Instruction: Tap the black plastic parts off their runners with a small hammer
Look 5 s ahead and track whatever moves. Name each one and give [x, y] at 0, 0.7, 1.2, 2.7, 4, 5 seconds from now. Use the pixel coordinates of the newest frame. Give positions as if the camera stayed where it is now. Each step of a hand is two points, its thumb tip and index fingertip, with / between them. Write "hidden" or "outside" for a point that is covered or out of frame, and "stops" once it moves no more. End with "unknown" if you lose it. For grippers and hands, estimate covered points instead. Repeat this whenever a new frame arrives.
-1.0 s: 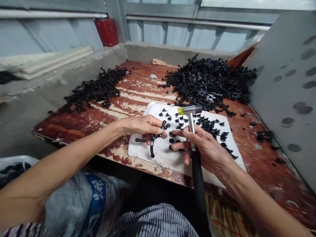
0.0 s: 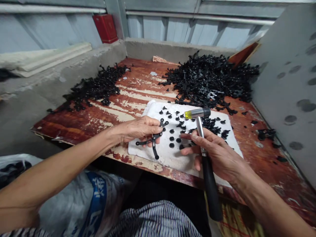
small hammer with yellow and black tips: [203, 151] [216, 171] [195, 156] [187, 156] [209, 174] [210, 161]
black branched plastic runner: [154, 139] [155, 151] [154, 151] [167, 176] [164, 155] [162, 153]
left hand: [168, 132]/[157, 135] [174, 145]/[161, 151] [173, 144]/[160, 151] [181, 170]/[176, 173] [176, 147]/[163, 154] [168, 145]/[163, 153]
right hand: [188, 134]/[191, 137] [203, 154]/[202, 157] [183, 152]/[175, 146] [176, 154]/[178, 155] [202, 165]/[196, 163] [206, 170]/[201, 142]

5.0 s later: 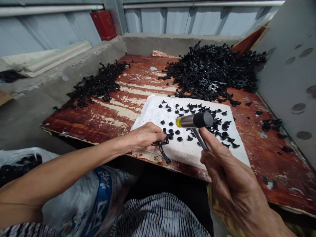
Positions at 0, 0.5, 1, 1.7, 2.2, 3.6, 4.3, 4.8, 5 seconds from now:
small hammer with yellow and black tips: [205, 148] [196, 144] [200, 150] [202, 153] [214, 157] [215, 158] [210, 148] [214, 152] [216, 153]
black branched plastic runner: [160, 144] [160, 146] [159, 146] [176, 157] [168, 138] [171, 138] stops
left hand: [167, 137]/[161, 144] [166, 138]/[160, 144] [166, 140]/[160, 146] [190, 148]/[180, 147] [172, 135]/[170, 135] stops
right hand: [202, 157]/[196, 129] [202, 158]/[191, 132] [198, 153]/[189, 132] [192, 149]/[191, 153] [206, 150]/[201, 154] [207, 151]/[204, 154] [217, 163]/[205, 136] unknown

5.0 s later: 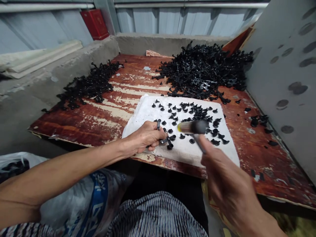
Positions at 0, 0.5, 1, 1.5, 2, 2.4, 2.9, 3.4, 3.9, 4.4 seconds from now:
small hammer with yellow and black tips: [203, 150] [200, 152] [199, 153] [199, 152] [196, 151] [187, 136] [182, 133] [179, 134] [193, 149] [195, 147]
black branched plastic runner: [163, 136] [158, 145] [157, 143] [157, 143] [155, 142] [153, 140] [153, 140] [153, 141] [167, 147] [170, 143]
left hand: [167, 135]/[164, 134] [161, 133]/[159, 139] [161, 133]/[158, 140] [160, 133]/[156, 140] [160, 132]/[154, 138] [159, 132]/[153, 137] [158, 132]/[152, 137] [158, 131]/[153, 137] [165, 136]/[158, 142] [171, 137]/[164, 148]
right hand: [203, 161]/[198, 134] [198, 154]/[193, 136] [198, 153]/[194, 136] [198, 154]/[194, 137] [195, 154]/[188, 134] [191, 144]/[180, 122] [192, 142]/[182, 118] [188, 143]/[177, 123] [180, 142]/[182, 147] [183, 143]/[184, 148]

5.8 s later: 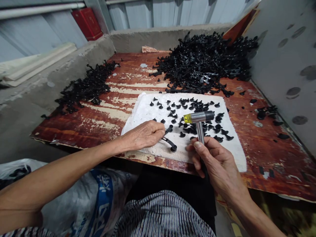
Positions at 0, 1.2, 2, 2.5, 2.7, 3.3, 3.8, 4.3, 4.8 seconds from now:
small hammer with yellow and black tips: [202, 150] [187, 137] [217, 138] [216, 140] [216, 141] [215, 144] [200, 138] [180, 141] [188, 143]
black branched plastic runner: [165, 138] [161, 135] [124, 82] hidden hidden hidden hidden hidden hidden
black branched plastic runner: hidden hidden hidden hidden hidden [149, 108] [170, 148] [153, 154] [144, 129]
left hand: [163, 133]/[156, 138] [159, 133]/[152, 135] [124, 87]/[122, 90] [172, 89]/[179, 92] [170, 85]/[174, 87] [155, 110]/[159, 103] [169, 150]/[173, 153] [163, 147]/[160, 152] [151, 123]/[146, 130]
right hand: [194, 140]/[191, 146] [194, 149]/[186, 126] [217, 137]/[215, 122] unknown

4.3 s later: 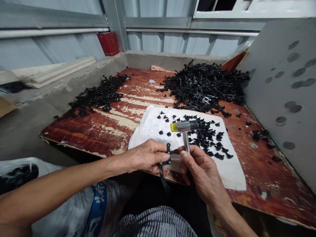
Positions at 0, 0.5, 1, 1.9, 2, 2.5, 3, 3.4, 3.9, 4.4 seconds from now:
small hammer with yellow and black tips: [188, 154] [195, 157] stops
black branched plastic runner: [163, 163] [153, 139] [152, 139] [150, 136] [151, 136] [151, 136] [152, 138] stops
left hand: [172, 158]/[168, 163] [159, 134]/[155, 140] [159, 133]/[154, 139] [158, 133]/[151, 136] [159, 133]/[152, 136] [158, 133]/[152, 136] [157, 135]/[155, 139] stops
right hand: [180, 149]/[179, 154] [187, 150]/[187, 152] stops

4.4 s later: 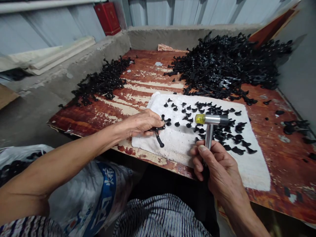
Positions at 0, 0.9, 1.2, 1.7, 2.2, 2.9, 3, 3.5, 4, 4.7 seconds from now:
small hammer with yellow and black tips: [207, 151] [197, 131] [206, 127] [194, 131] [189, 134] [205, 144] [204, 145] stops
black branched plastic runner: [157, 129] [157, 130] [157, 129] [157, 131] [165, 145] [167, 121] stops
left hand: [165, 125]/[159, 130] [166, 126]/[159, 128] [164, 125]/[159, 129] [163, 125]/[160, 129] [171, 142]/[162, 147] [171, 121]/[167, 120] [170, 119]/[166, 119] [172, 119]/[168, 118] [172, 119]/[168, 119] [174, 118]/[167, 116]
right hand: [198, 144]/[198, 145] [198, 141]/[189, 112] [201, 136]/[195, 104] [194, 137]/[181, 116] [175, 128]/[181, 133] [195, 134]/[196, 137] [196, 137]/[197, 140] [196, 140]/[195, 142] stops

